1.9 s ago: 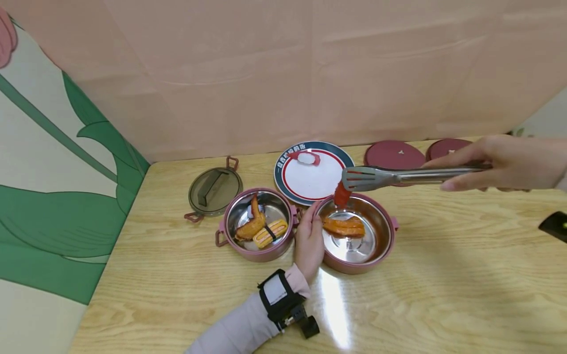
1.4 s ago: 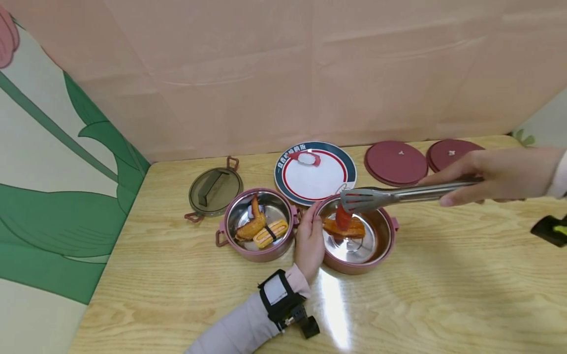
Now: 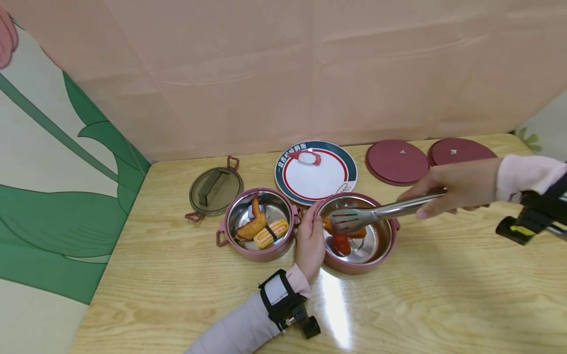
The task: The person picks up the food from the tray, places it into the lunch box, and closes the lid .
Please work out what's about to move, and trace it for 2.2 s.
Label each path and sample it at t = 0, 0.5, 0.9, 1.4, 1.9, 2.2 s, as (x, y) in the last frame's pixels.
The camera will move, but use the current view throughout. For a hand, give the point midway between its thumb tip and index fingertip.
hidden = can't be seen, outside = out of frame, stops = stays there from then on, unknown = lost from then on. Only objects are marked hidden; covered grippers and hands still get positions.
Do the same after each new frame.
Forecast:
metal tongs: (399, 208) (391, 208) (386, 217) (386, 216) (392, 213) (396, 204)
right hand: (423, 215) (414, 219) (409, 224) (410, 223) (415, 219) (421, 208)

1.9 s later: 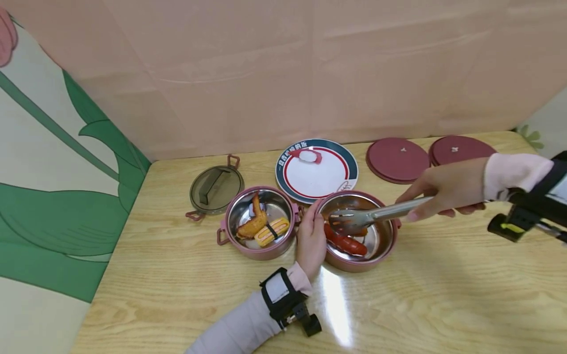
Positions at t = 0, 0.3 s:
right hand: (416, 217) (422, 206)

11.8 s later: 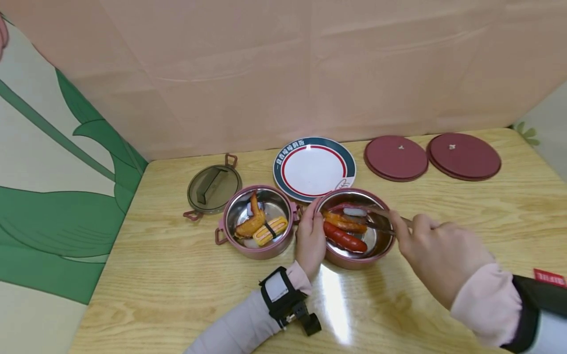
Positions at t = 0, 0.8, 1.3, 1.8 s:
metal tongs: (388, 226) (389, 231) (398, 234) (429, 225)
right hand: (417, 221) (423, 224) (440, 229) (456, 219)

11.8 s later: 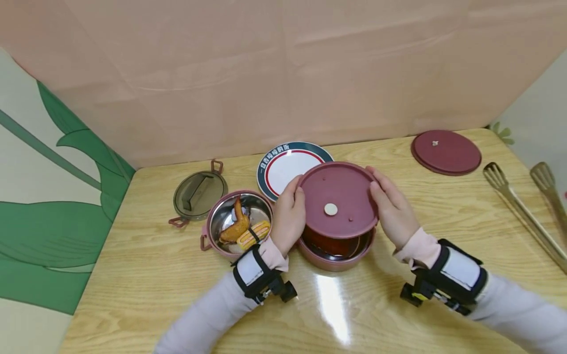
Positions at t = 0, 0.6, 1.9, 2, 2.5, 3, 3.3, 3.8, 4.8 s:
maroon lid with white valve: (338, 201) (334, 216) (333, 224) (333, 224) (333, 225) (335, 226) (336, 226) (335, 226) (333, 235)
pink steel-lined lunch box bowl: (335, 249) (335, 249) (335, 249) (335, 249) (335, 249) (335, 249) (335, 262) (335, 261) (333, 272)
left hand: (316, 177) (313, 193) (314, 202) (314, 202) (317, 202) (316, 198) (319, 194) (319, 196) (314, 210)
right hand: (384, 172) (378, 191) (375, 202) (375, 202) (375, 202) (373, 192) (363, 191) (365, 192) (373, 208)

